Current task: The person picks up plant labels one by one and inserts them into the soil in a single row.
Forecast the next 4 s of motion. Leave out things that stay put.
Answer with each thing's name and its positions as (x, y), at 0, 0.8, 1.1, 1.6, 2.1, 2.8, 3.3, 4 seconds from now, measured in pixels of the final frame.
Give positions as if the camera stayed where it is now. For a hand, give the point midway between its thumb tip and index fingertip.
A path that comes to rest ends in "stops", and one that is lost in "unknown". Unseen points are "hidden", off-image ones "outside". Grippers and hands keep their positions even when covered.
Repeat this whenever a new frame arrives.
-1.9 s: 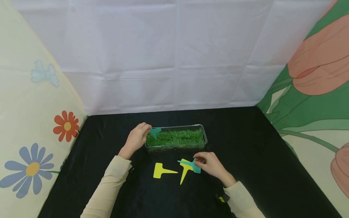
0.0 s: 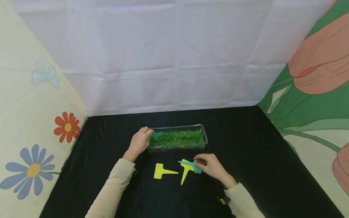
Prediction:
left hand: (160, 134) (159, 134) (159, 134) (159, 134) (159, 133) (161, 133) (160, 135) (157, 144)

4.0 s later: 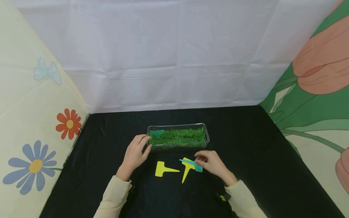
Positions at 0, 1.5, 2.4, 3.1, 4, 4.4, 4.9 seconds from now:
left hand: (159, 142) (156, 153) stops

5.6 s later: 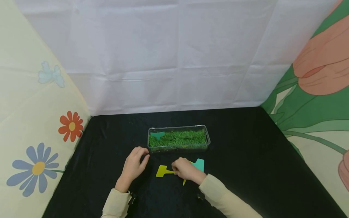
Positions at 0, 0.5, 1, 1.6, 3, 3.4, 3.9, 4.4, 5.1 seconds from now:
yellow plant label: (165, 171) (166, 167) (166, 163) (169, 156) (171, 153) (170, 151) (168, 144) (167, 139) (169, 134)
left hand: (156, 155) (156, 156) (158, 156) (160, 154) (172, 154) (171, 152) (169, 145) (169, 139) (171, 133)
right hand: (182, 173) (183, 170) (183, 167) (186, 162) (185, 160) (186, 159) (189, 161) (192, 163) (202, 166)

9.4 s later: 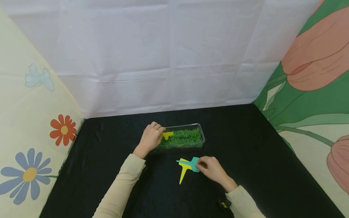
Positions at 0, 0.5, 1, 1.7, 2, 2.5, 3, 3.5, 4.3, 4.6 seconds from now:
left hand: (171, 131) (170, 132) (170, 136) (165, 154) (165, 156) (165, 157) (164, 156) (163, 155) stops

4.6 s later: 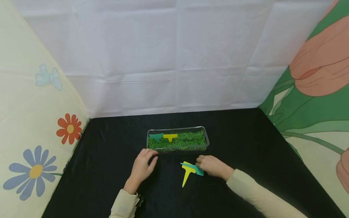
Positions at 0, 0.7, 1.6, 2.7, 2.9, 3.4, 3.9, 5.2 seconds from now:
left hand: (165, 156) (167, 156) (167, 157) (167, 158) (166, 158) (166, 158) (166, 158) (182, 158)

